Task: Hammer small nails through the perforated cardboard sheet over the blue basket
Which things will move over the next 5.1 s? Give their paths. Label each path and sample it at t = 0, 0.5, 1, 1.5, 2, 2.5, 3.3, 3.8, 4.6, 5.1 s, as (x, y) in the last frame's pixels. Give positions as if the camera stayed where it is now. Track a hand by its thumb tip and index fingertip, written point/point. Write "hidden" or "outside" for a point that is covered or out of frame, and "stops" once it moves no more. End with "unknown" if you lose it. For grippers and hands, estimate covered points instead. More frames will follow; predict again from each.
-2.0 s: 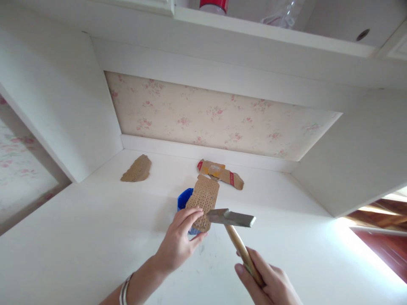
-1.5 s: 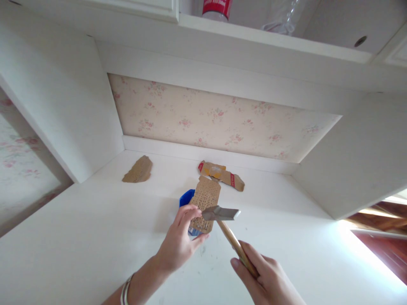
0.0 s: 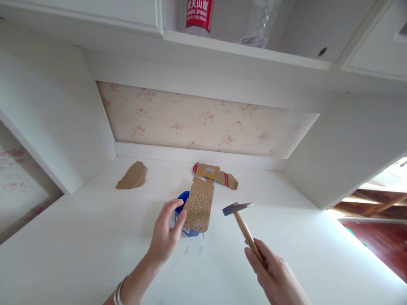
wooden-handled hammer: (249, 238) (263, 243) (259, 232) (253, 223) (246, 217) (258, 215) stops
perforated cardboard sheet: (199, 205) (199, 205) (199, 205) (198, 201) (195, 201) (195, 201) (199, 201) (221, 183) (212, 179) (188, 173)
blue plastic basket: (183, 213) (183, 213) (183, 213) (183, 213) (183, 213) (183, 213) (199, 220) (209, 225) (208, 232) (208, 232)
left hand: (183, 213)/(183, 204) (179, 218)/(183, 218) (175, 219)/(182, 223) (194, 231)/(198, 231) (193, 234)/(198, 229) (180, 207)/(172, 222) (196, 213)/(189, 204) (196, 215)/(192, 212) (194, 213)/(192, 209) (202, 191)/(200, 200)
right hand: (246, 248)/(250, 261) (258, 238)/(254, 238) (249, 227)/(251, 228) (243, 220)/(245, 220) (240, 215)/(242, 214) (230, 199)/(225, 204) (219, 206)/(216, 208) (239, 198)/(235, 196) (227, 193)/(225, 191) (206, 190)/(202, 186)

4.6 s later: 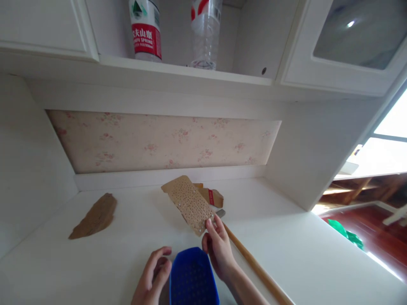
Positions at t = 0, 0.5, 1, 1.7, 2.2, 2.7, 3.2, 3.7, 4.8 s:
perforated cardboard sheet: (189, 203) (162, 201) (166, 204) (178, 203) (184, 205) (184, 206) (182, 207) (175, 203) (181, 204)
left hand: (169, 255)/(170, 247) (179, 221)/(179, 231) (178, 223)/(179, 234) (175, 223)/(176, 230) (178, 225)/(180, 231) (179, 226)/(177, 236) (177, 224)/(176, 235) (173, 221)/(173, 232) (180, 225)/(178, 232)
right hand: (208, 217)/(207, 214) (183, 219)/(181, 213) (186, 219)/(184, 216) (183, 228)/(182, 240) (182, 230)/(179, 237) (179, 233)/(177, 237) (180, 232)/(177, 237) (179, 232)/(178, 231) (182, 233)/(177, 235)

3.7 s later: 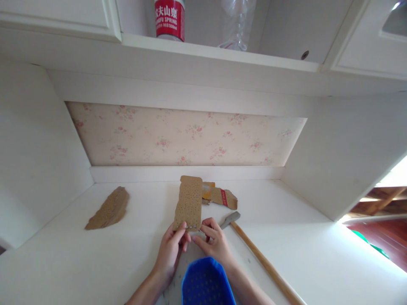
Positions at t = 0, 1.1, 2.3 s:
left hand: (188, 223)/(187, 235) (194, 227)/(191, 235) (181, 223)/(180, 229)
right hand: (193, 235)/(192, 234) (197, 236)/(191, 237) (204, 230)/(197, 232)

